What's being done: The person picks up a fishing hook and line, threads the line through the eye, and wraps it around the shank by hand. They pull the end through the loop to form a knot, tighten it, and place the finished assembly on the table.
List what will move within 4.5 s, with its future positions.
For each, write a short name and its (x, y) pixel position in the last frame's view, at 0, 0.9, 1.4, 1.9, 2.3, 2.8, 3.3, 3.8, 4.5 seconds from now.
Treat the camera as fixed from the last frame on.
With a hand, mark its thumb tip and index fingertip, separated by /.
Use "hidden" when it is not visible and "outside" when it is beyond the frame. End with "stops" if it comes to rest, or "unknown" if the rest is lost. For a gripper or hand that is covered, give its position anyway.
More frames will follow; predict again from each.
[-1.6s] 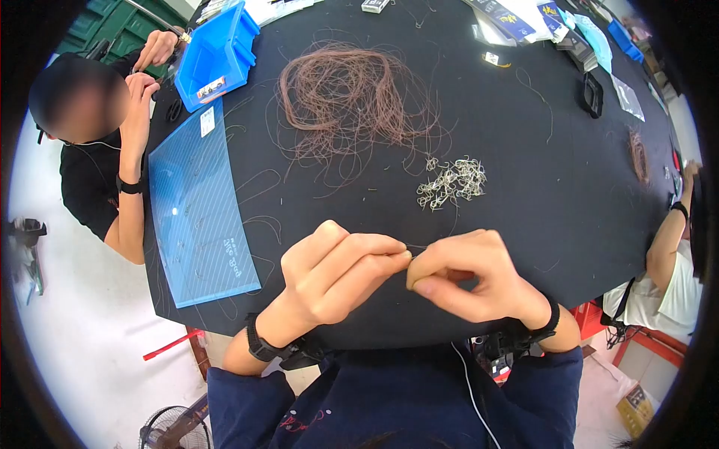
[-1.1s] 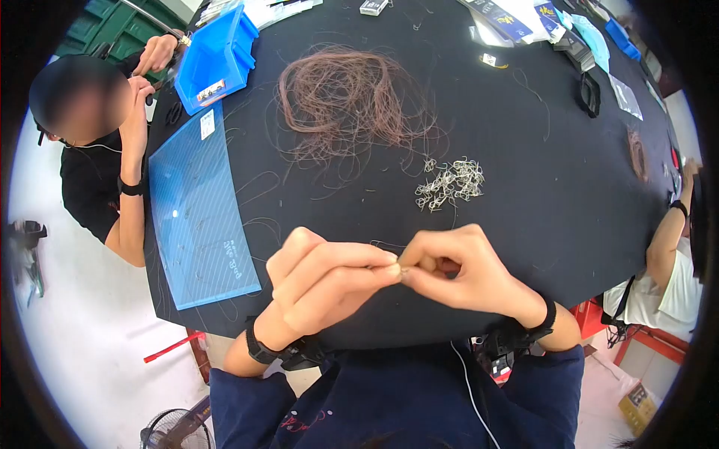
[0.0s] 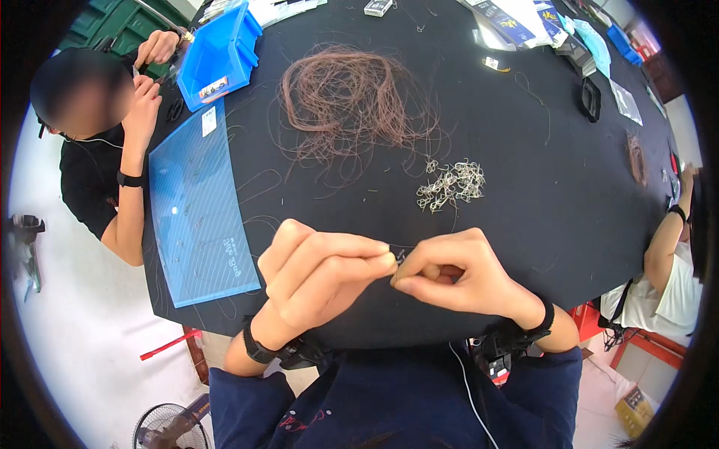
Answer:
fishing hook with brown line: (399, 259) (422, 278) (404, 270) (397, 262) (403, 257) (415, 264) (422, 268) (413, 267) (419, 281)
left hand: (383, 255)/(381, 256) (396, 278)/(402, 274) (393, 266)/(393, 262) (387, 256)/(381, 253) (382, 253)/(390, 247) (391, 262)/(396, 257) (405, 266)/(403, 260) (404, 266)/(401, 263) (406, 283)/(404, 277)
right hand: (404, 283)/(403, 279) (424, 242)/(421, 240) (401, 280)/(403, 276) (401, 292)/(396, 288) (404, 299)/(400, 298) (426, 271)/(422, 273) (432, 265)/(427, 265) (416, 284)/(409, 280) (409, 250)/(411, 250)

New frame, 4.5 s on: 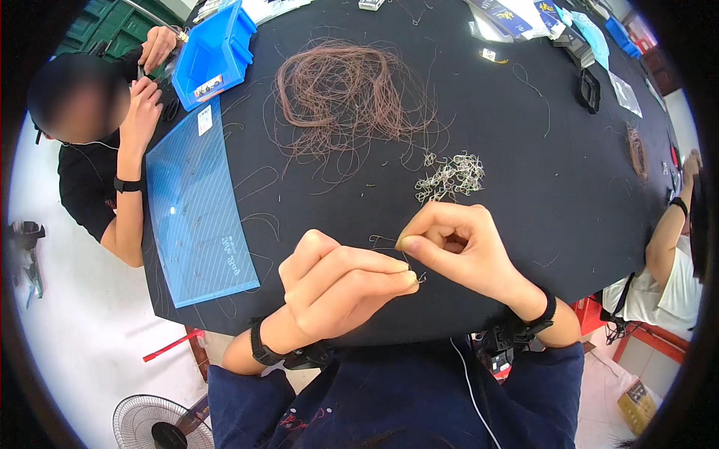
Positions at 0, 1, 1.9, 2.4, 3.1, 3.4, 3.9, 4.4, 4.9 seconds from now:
fishing hook with brown line: (418, 276) (329, 222) (422, 290) (402, 263) (389, 235) (357, 189) (345, 178) (348, 176) (381, 285)
left hand: (405, 278)/(402, 272) (299, 211)/(298, 212) (413, 293)/(415, 292) (380, 258)/(387, 254) (347, 234)/(346, 231) (293, 201)/(285, 198) (274, 194)/(264, 193) (271, 198)/(259, 196) (376, 282)/(368, 264)
right hand: (407, 244)/(410, 245) (396, 265)/(382, 262) (481, 191)/(473, 150) (413, 264)/(396, 258) (450, 229)/(455, 227) (568, 169)/(572, 161) (674, 170)/(673, 153) (681, 176)/(679, 159) (461, 293)/(456, 279)

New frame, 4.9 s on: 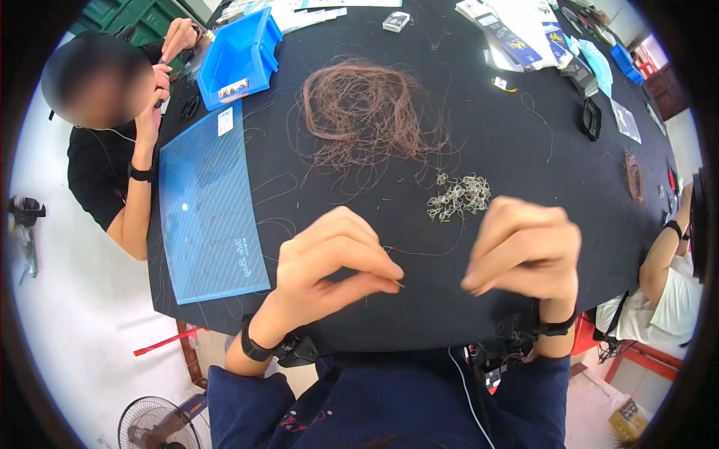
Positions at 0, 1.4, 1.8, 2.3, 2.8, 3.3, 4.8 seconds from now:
fishing hook with brown line: (402, 286) (417, 322) (413, 290) (405, 269) (403, 269) (401, 268) (170, 306)
left hand: (396, 285)/(394, 267) (415, 329)/(413, 308) (408, 291)/(398, 277) (395, 272)/(382, 254) (392, 272)/(381, 256) (390, 270)/(376, 254) (162, 306)/(157, 305)
right hand: (474, 294)/(472, 280) (419, 323)/(435, 298) (418, 302)/(419, 282) (420, 289)/(422, 281) (421, 282)/(423, 276) (422, 281)/(423, 274) (422, 249)/(418, 250)

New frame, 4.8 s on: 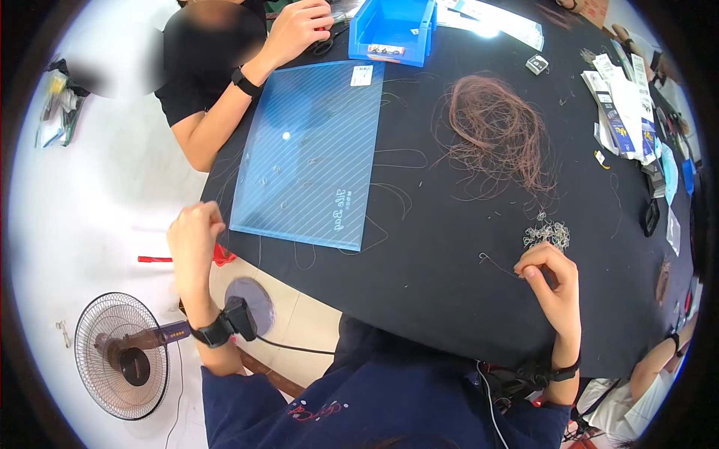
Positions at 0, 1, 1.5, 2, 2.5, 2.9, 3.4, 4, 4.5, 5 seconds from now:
fishing hook with brown line: (226, 230) (238, 196) (261, 173) (266, 178) (266, 178) (266, 178) hidden hidden hidden hidden
fishing hook with brown line: (500, 267) (500, 267) (500, 267) (500, 267) (500, 267) (511, 272) (536, 284) (529, 273) (532, 262) (530, 265)
left hand: (217, 227)/(212, 223) (235, 193)/(230, 187) (252, 175)/(251, 167) (240, 174)/(242, 164) (452, 290)/(473, 252) (464, 277)/(488, 256) (532, 280)/(544, 269) (527, 272)/(540, 262) (528, 260)/(533, 253) (533, 260)/(537, 257)

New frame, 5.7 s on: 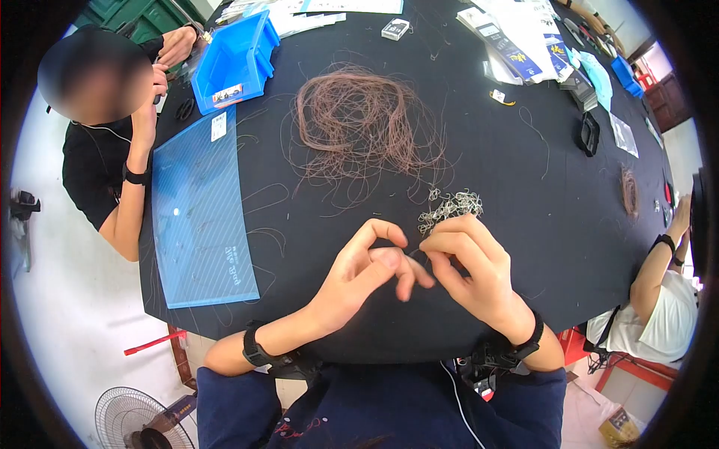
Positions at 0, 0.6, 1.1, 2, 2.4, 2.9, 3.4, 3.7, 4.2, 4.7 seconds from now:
fishing hook with brown line: (415, 251) (421, 273) (419, 281) (470, 290) (478, 274) (456, 301) (444, 311) (443, 312) (441, 313) (434, 318)
small silver fishing hook: hidden hidden hidden (439, 235) (427, 251) (422, 263) (419, 268) (417, 274) (417, 281) (419, 291)
left hand: (394, 249)/(408, 244) (412, 279)/(410, 259) (409, 280)/(408, 268) (409, 277)/(440, 241) (413, 266)/(422, 256) (408, 252)/(403, 225) (412, 262)/(406, 228) (414, 277)/(414, 233) (414, 286)/(417, 231) (415, 293)/(421, 229)
right hand: (430, 254)/(431, 243) (431, 273)/(437, 264) (417, 284)/(429, 266) (546, 180)/(549, 179) (517, 192)/(521, 188) (439, 258)/(444, 250) (427, 270)/(431, 260) (431, 275)/(430, 264) (429, 283)/(431, 274) (426, 290)/(431, 282)

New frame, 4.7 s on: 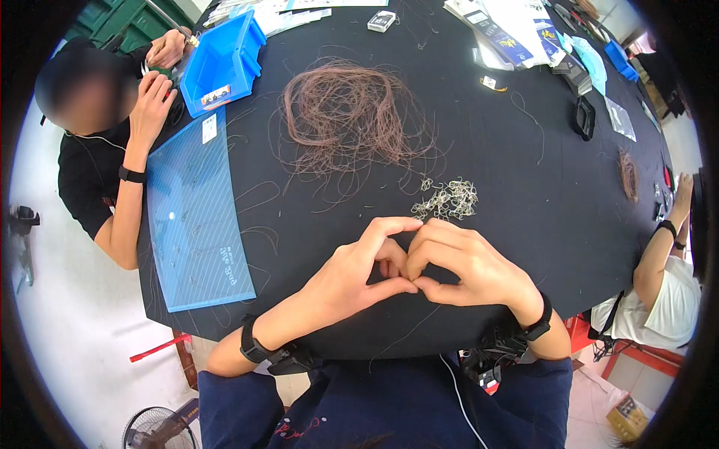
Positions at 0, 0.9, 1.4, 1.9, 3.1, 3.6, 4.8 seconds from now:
fishing hook with brown line: (433, 311) (445, 306) (447, 303) (437, 293) (417, 291) stops
small silver fishing hook: (413, 284) (422, 261) (420, 255) (413, 255) (409, 261) (410, 264) (415, 267)
left hand: (411, 286)/(413, 219) (408, 255)/(417, 255) (409, 257)/(413, 256) (398, 258)/(393, 250) (393, 264)/(393, 257) (396, 266)/(395, 261) (403, 272)/(408, 261)
right hand: (421, 282)/(425, 274) (426, 257)/(431, 248) (424, 252)/(428, 243) (425, 255)/(430, 247) (422, 260)/(423, 251) (422, 264)/(425, 256) (418, 269)/(417, 268)

